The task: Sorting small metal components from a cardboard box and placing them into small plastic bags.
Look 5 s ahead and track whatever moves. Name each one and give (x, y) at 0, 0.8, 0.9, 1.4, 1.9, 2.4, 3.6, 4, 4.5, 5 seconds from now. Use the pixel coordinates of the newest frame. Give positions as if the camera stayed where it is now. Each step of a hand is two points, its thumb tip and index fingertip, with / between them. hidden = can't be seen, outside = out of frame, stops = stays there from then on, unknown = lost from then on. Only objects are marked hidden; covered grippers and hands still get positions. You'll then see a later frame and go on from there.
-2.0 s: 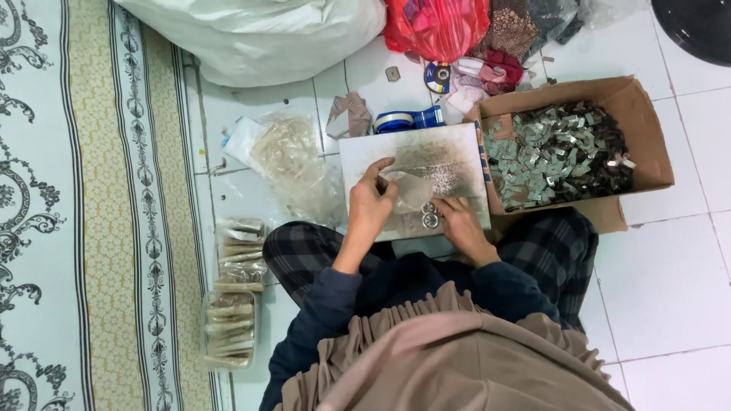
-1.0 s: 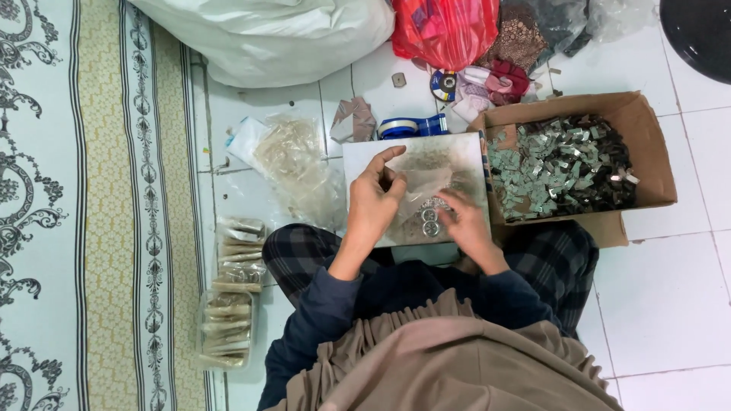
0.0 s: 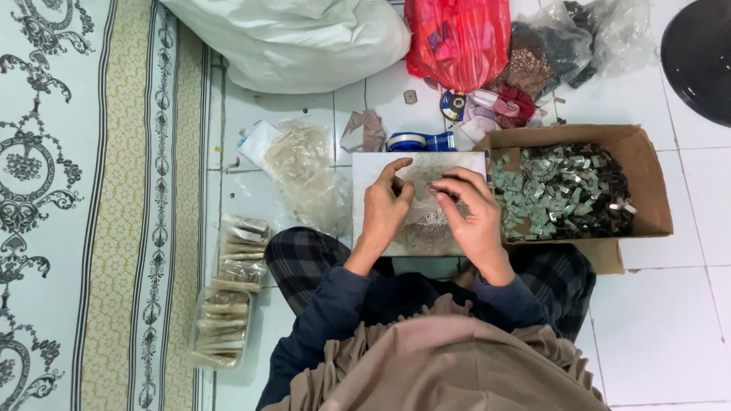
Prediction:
small clear plastic bag: (420, 203) (423, 184) (406, 196) (421, 189) (432, 178) (439, 178) (398, 184) (405, 174) (403, 208) (405, 207)
left hand: (406, 186)/(408, 163) (366, 175)/(368, 158) (364, 184)/(361, 169) (396, 213)/(395, 206) (404, 215)/(399, 216) (401, 218)/(405, 227) (394, 199)/(383, 185) (386, 183)/(386, 176) (387, 227)/(400, 217) (394, 234)/(392, 225)
right hand: (437, 191)/(433, 180) (415, 191)/(414, 184) (408, 198)/(406, 196) (426, 181)/(422, 174) (440, 169)/(437, 169) (455, 168)/(454, 168) (405, 185)/(403, 180) (413, 167)/(410, 162) (420, 239)/(410, 228) (416, 222)/(419, 225)

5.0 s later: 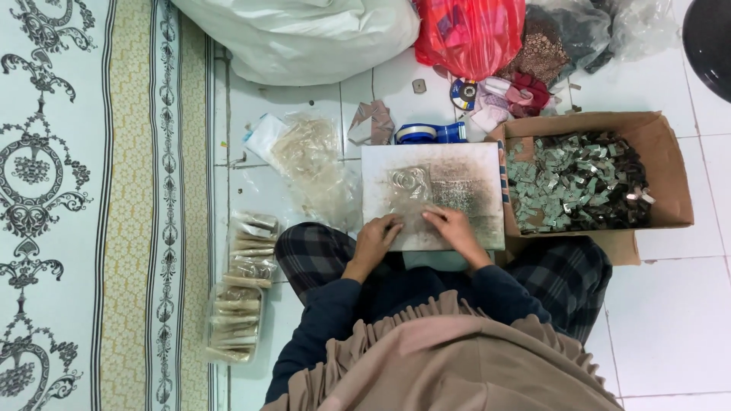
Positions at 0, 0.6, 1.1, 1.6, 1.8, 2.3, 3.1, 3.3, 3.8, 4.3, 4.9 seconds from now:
left hand: (400, 227)/(398, 218) (405, 224)/(407, 219) (404, 222)/(404, 218) (396, 205)/(392, 198) (401, 212)/(402, 209) (398, 209)/(396, 207) (401, 209)/(400, 203) (402, 207)/(402, 202) (403, 211)/(409, 208) stops
right hand: (422, 215)/(425, 218) (421, 205)/(436, 187) (426, 220)/(419, 215) (426, 205)/(430, 197) (427, 209)/(425, 206) (426, 204)/(432, 203) (423, 206)/(427, 198) (424, 205)/(430, 201) (430, 199)/(435, 192) (461, 132)/(455, 131) (454, 134)/(457, 134)

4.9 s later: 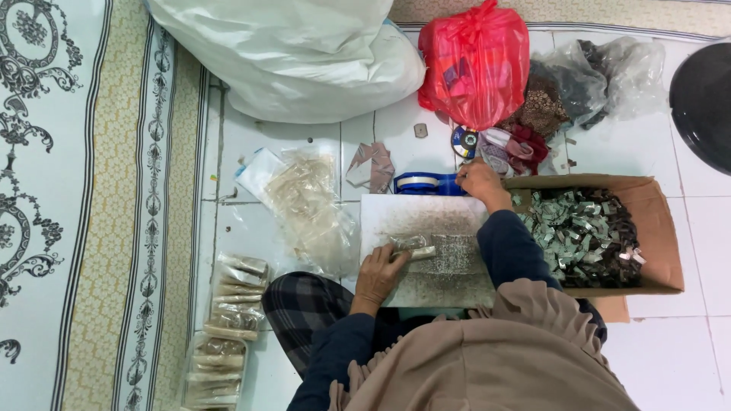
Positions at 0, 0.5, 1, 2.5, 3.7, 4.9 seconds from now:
small clear plastic bag: (412, 248) (412, 248) (412, 248) (415, 247) (415, 247) (287, 291)
strip of clear tape: hidden (461, 182) (473, 175) (431, 252) hidden hidden
left hand: (404, 256)/(405, 254) (401, 257)/(407, 254) (400, 256)/(407, 253) (409, 258)/(413, 254) (406, 259)/(409, 255) (268, 292)/(272, 287)
right hand: (456, 178)/(459, 178) (461, 181)/(459, 177) (475, 180)/(475, 169) (430, 257)/(437, 248) (423, 249)/(441, 227) (304, 293)/(301, 289)

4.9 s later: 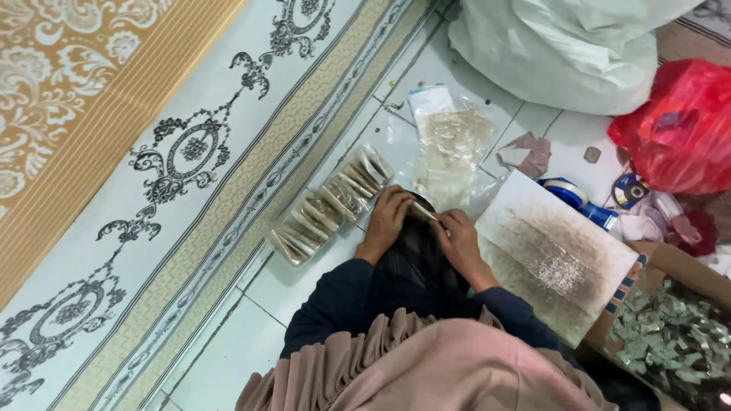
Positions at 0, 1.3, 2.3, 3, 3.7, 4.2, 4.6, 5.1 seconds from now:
pinkish-brown cloth rag: (525, 154) (525, 154) (540, 172) (500, 254) (526, 225) (498, 213) (507, 176) (504, 172)
left hand: (410, 201)/(414, 199) (502, 263)/(508, 255) (497, 267)/(504, 264) (506, 258)/(522, 252) (514, 212)/(516, 204) (483, 212)/(479, 199) (488, 229)/(488, 221) (526, 267)/(526, 263)
right hand: (431, 222)/(431, 217) (510, 197)/(513, 195) (573, 180)/(542, 177) (546, 249)/(547, 223) (508, 241)/(504, 226) (503, 225)/(517, 214) (529, 194)/(541, 189) (548, 287)/(546, 280)

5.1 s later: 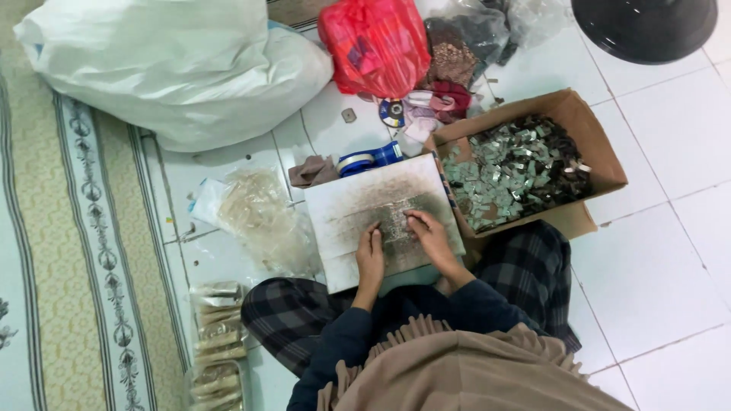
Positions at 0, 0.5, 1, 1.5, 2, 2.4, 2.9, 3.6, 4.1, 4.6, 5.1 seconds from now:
round silver metal piece: hidden hidden hidden (482, 180) (477, 175) (405, 189) (389, 188) (383, 201) stops
round silver metal piece: hidden hidden hidden (501, 176) (492, 172) (423, 181) (403, 191) stops
left hand: (376, 232)/(379, 224) (460, 191)/(476, 181) (479, 175)/(489, 164) (491, 175)/(488, 169) (488, 170)/(481, 172) (414, 183)/(411, 190) (402, 187)/(394, 171) (484, 183)/(490, 181) (479, 177)/(482, 185) (481, 173)/(475, 187) (481, 172)/(474, 185)
right hand: (410, 219)/(406, 213) (511, 193)/(508, 184) (478, 193)/(477, 181) (499, 178)/(496, 171) (494, 175)/(489, 168) (424, 182)/(422, 173) (430, 170)/(424, 160) (477, 184)/(468, 174) (497, 217)/(492, 220) (491, 222)/(483, 228) (488, 240)/(488, 240)

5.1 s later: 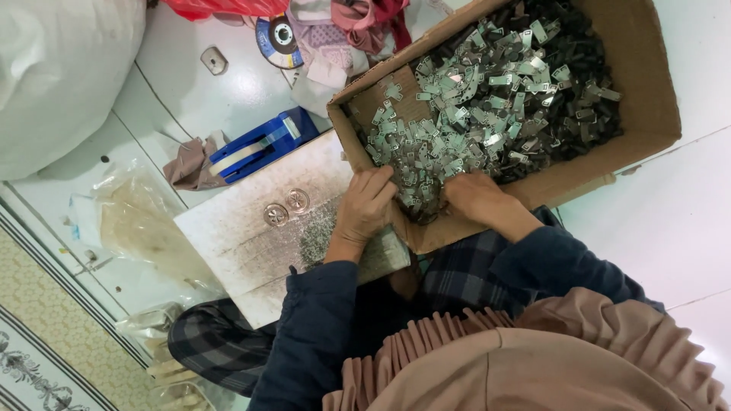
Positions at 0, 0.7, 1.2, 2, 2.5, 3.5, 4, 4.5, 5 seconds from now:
round silver metal piece: hidden hidden hidden hidden (405, 200) (276, 250) (283, 255) stops
round silver metal piece: hidden hidden hidden (418, 175) (422, 188) (292, 238) (299, 242) stops
left hand: (394, 181)/(390, 192) (391, 182)/(390, 192) (392, 182)/(392, 189) (407, 189)/(402, 177) (405, 201)/(404, 196) (284, 245)/(273, 232) (414, 195)/(427, 184) (382, 200)/(400, 182) (386, 204)/(401, 186)
right hand: (451, 197)/(452, 194) (433, 192)/(423, 180) (422, 193)/(416, 177) (432, 175)/(416, 136) (424, 194)/(414, 168) (311, 230)/(296, 221) (448, 212)/(447, 206) (439, 208)/(444, 208) (427, 224)/(432, 222)

